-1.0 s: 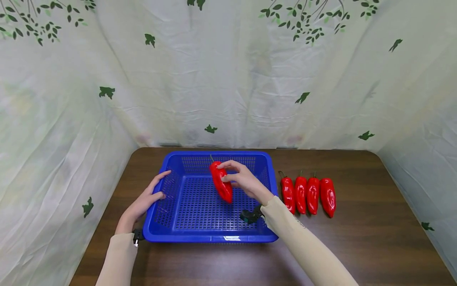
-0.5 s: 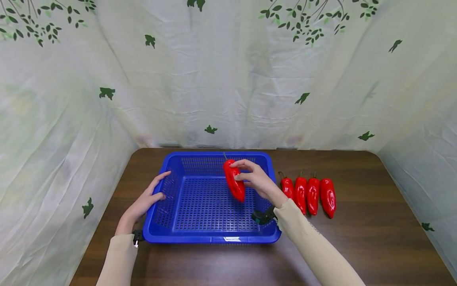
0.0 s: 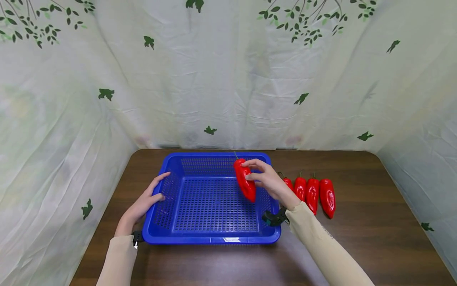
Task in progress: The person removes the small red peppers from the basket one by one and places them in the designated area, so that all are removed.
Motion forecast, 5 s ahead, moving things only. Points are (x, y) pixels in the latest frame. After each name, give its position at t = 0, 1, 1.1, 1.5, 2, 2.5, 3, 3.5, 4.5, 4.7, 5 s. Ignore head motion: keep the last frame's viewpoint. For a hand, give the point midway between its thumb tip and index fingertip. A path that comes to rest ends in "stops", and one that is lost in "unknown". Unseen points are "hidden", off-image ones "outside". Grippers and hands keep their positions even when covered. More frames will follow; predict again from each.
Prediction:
small red pepper: (245, 180) (270, 177) (273, 177) (281, 179) (293, 181) (304, 185) (312, 188) (322, 188) (340, 190) (342, 192) (343, 195)
right hand: (238, 170) (264, 167) (267, 167) (276, 169) (287, 171) (298, 174) (306, 177) (316, 177) (335, 179) (336, 180) (336, 183)

